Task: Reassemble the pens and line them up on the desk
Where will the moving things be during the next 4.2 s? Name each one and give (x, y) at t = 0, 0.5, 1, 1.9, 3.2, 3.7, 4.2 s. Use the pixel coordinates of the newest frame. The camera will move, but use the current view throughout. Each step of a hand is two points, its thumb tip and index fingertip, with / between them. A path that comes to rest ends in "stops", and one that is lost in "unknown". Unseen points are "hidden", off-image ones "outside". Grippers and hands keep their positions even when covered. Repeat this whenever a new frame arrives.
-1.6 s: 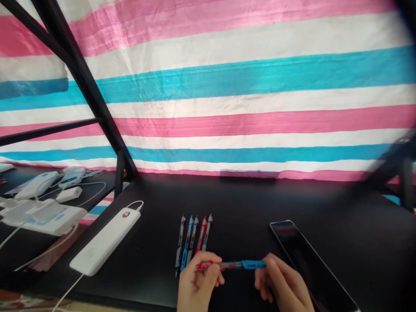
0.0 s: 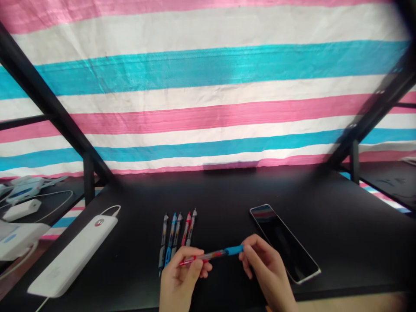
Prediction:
red pen with blue grip: (212, 256) (216, 255) (214, 250) (219, 254) (212, 257) (212, 259) (211, 267)
left hand: (201, 254)/(202, 256) (209, 260)/(207, 258) (195, 255)/(195, 254) (201, 257)/(200, 258) (200, 257)/(200, 259) (202, 257)/(202, 254) (198, 269)/(205, 268)
right hand: (244, 244)/(241, 252) (245, 244)/(240, 239) (265, 242)/(261, 241) (261, 247)/(257, 246) (244, 252)/(238, 257) (242, 252)/(246, 280) (244, 254)/(253, 288)

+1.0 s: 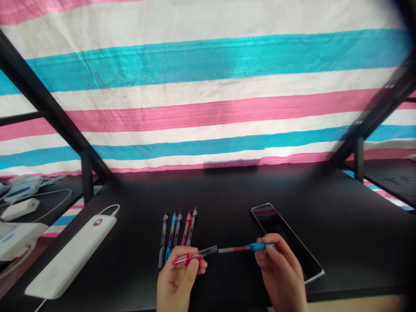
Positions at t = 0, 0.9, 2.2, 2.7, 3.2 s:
red pen with blue grip: (214, 250) (220, 255) (212, 259) (212, 260) (211, 269)
left hand: (195, 256)/(195, 254) (201, 259)/(200, 259) (200, 259)/(200, 260) (202, 258)/(202, 254) (198, 272)/(205, 270)
right hand: (267, 243)/(263, 242) (263, 248)/(259, 246) (245, 254)/(239, 258) (243, 253)/(247, 281) (245, 255)/(254, 289)

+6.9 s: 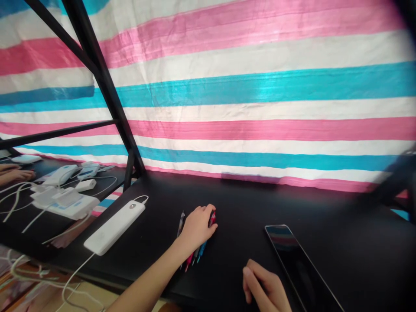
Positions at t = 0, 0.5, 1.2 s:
left hand: (214, 226)/(216, 212) (192, 287)/(200, 233) (231, 272)/(239, 244)

